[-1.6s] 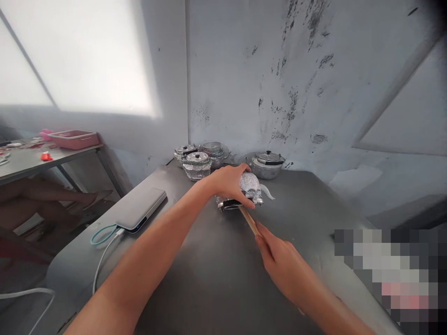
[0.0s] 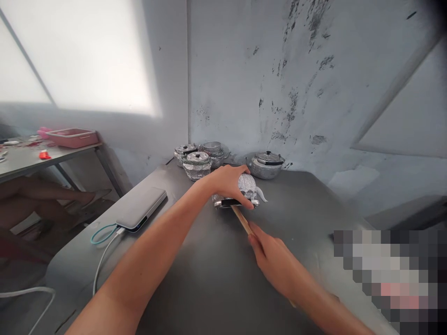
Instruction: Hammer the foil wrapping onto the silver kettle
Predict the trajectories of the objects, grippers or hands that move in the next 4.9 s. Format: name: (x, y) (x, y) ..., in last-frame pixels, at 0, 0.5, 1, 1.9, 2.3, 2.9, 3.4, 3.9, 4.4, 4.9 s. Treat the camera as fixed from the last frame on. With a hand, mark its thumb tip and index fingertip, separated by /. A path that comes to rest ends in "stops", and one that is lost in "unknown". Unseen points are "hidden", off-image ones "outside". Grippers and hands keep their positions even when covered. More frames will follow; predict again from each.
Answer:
foil-wrapped silver kettle: (239, 191) (238, 191) (235, 190) (231, 191) (236, 191) (235, 192) (233, 192) (232, 192) (233, 192) (221, 184)
wooden-handled hammer: (247, 227) (247, 229) (248, 228) (246, 228) (247, 229) (247, 230) (246, 229) (245, 229) (248, 229) (254, 219)
left hand: (254, 211)/(250, 175) (249, 211)/(248, 175) (245, 209)/(245, 175) (234, 205)/(243, 169) (237, 207)/(250, 173) (232, 215)/(250, 172) (227, 212)/(248, 173) (227, 210)/(247, 172) (229, 209)/(247, 172) (222, 169)/(221, 169)
right hand: (253, 235)/(243, 227) (251, 234)/(241, 235) (250, 231)/(241, 226) (251, 234)/(241, 224) (253, 237)/(242, 229) (252, 236)/(241, 228) (249, 233)/(239, 228) (249, 235)/(239, 229) (250, 234)/(240, 227) (263, 232)/(252, 223)

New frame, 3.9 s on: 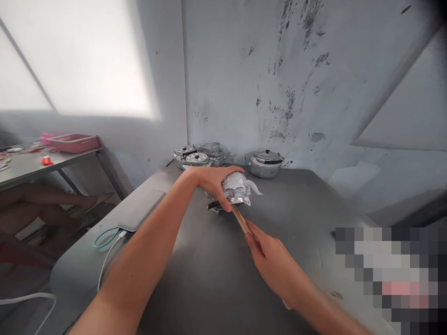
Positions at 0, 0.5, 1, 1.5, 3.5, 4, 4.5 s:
foil-wrapped silver kettle: (231, 191) (232, 191) (221, 183) (228, 204) (241, 231) (243, 229) (246, 228)
wooden-handled hammer: (245, 227) (249, 227) (254, 217) (278, 187) (322, 255) (326, 237) hidden
left hand: (227, 208)/(247, 171) (228, 207)/(246, 171) (222, 168)/(221, 168) (228, 177)/(226, 181) (264, 239)/(245, 227) stops
right hand: (250, 233)/(239, 228) (251, 232)/(241, 226) (263, 229)/(253, 221) (286, 216)/(275, 203) (339, 232)/(341, 258) (322, 224)/(336, 244) unknown

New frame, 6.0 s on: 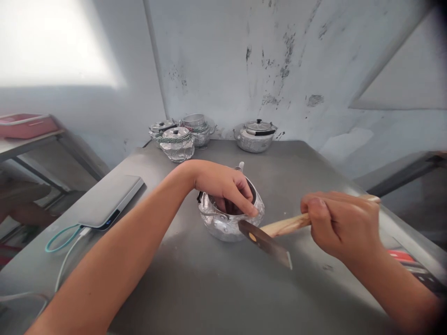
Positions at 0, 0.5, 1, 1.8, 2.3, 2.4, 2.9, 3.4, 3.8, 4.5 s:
foil-wrapped silver kettle: (231, 213) (227, 213) (227, 212) (228, 214) (227, 212) (227, 212) (227, 209) (224, 215) stops
wooden-handled hammer: hidden (282, 224) (285, 222) (297, 230) (285, 222) (289, 224) (285, 216) (286, 226) (284, 225) (286, 233)
left hand: (257, 225)/(233, 211) (253, 223)/(235, 214) (253, 223)/(239, 216) (256, 222)/(237, 214) (257, 220)/(236, 211) (260, 217)/(236, 211) (257, 217)/(239, 212) (250, 222)/(230, 216) (246, 222)/(232, 216) (246, 222)/(234, 216)

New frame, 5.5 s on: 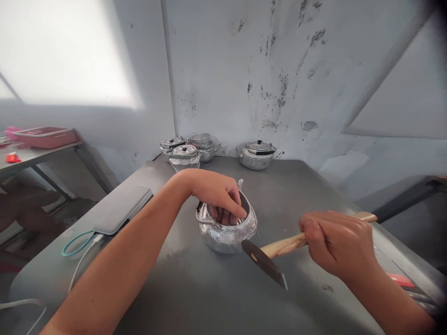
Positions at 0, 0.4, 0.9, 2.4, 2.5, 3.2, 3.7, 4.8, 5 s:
foil-wrapped silver kettle: (227, 225) (225, 226) (224, 229) (228, 225) (228, 222) (221, 217) (218, 219) (221, 208) (220, 204)
wooden-handled hammer: (284, 246) (281, 242) (276, 245) (334, 201) (312, 195) (284, 214) (273, 240) (290, 239) (289, 239)
left hand: (247, 220)/(234, 226) (248, 229)/(229, 228) (254, 234)/(232, 228) (247, 204)/(229, 209) (234, 197)/(218, 188) (237, 188)/(231, 185) (245, 226)/(219, 211) (246, 188)/(223, 192) (240, 182)/(222, 191)
right hand: (308, 221)/(312, 242) (306, 220)/(305, 237) (303, 224)/(303, 241) (339, 196)/(339, 228) (325, 192)/(327, 228) (294, 209)/(318, 235) (289, 222)/(303, 243) (302, 217)/(311, 243) (301, 218)/(310, 242)

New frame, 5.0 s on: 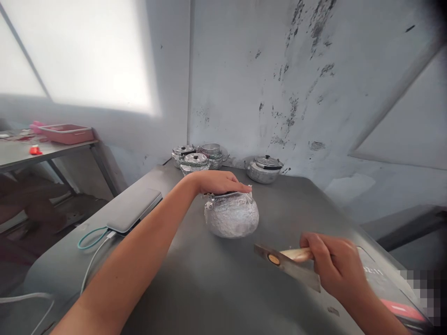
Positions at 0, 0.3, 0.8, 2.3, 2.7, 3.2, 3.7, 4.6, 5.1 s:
foil-wrapped silver kettle: (231, 214) (241, 212) (237, 211) (233, 211) (235, 209) (236, 210) (233, 215) (228, 205) (230, 193)
wooden-handled hammer: (295, 256) (296, 254) (294, 253) (288, 251) (288, 252) (286, 251) (287, 250) (291, 228) (291, 227)
left hand: (252, 195)/(234, 201) (243, 189)/(242, 195) (240, 192)/(241, 197) (234, 223)/(240, 178) (245, 182)/(228, 179) (229, 222)/(232, 200) (227, 215)/(241, 189) (227, 187)/(221, 181) (223, 179)/(226, 175)
right hand: (309, 236)/(317, 261) (309, 235)/(321, 260) (307, 234)/(320, 259) (301, 234)/(319, 260) (301, 234)/(320, 260) (300, 234)/(321, 260) (300, 234)/(320, 259) (301, 220)/(313, 255) (299, 216)/(313, 256)

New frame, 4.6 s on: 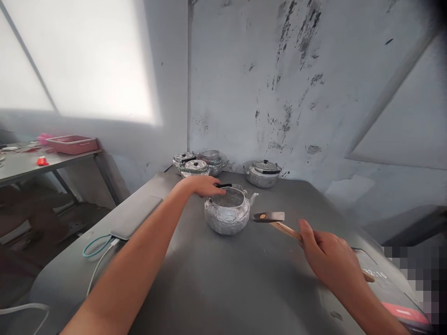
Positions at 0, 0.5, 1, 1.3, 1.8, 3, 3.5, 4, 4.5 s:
foil-wrapped silver kettle: (228, 210) (229, 198) (237, 201) (239, 202) (244, 202) (245, 203) (244, 201) (238, 202) (241, 203)
wooden-handled hammer: (290, 232) (289, 230) (278, 234) (271, 236) (262, 235) (258, 234) (256, 234) (257, 235) (266, 237)
left hand: (226, 193)/(221, 187) (222, 185)/(225, 180) (247, 201)/(241, 179) (255, 197)/(249, 184) (263, 201)/(256, 186) (263, 203)/(258, 188) (260, 200)/(256, 187) (253, 198)/(247, 184) (258, 200)/(256, 187)

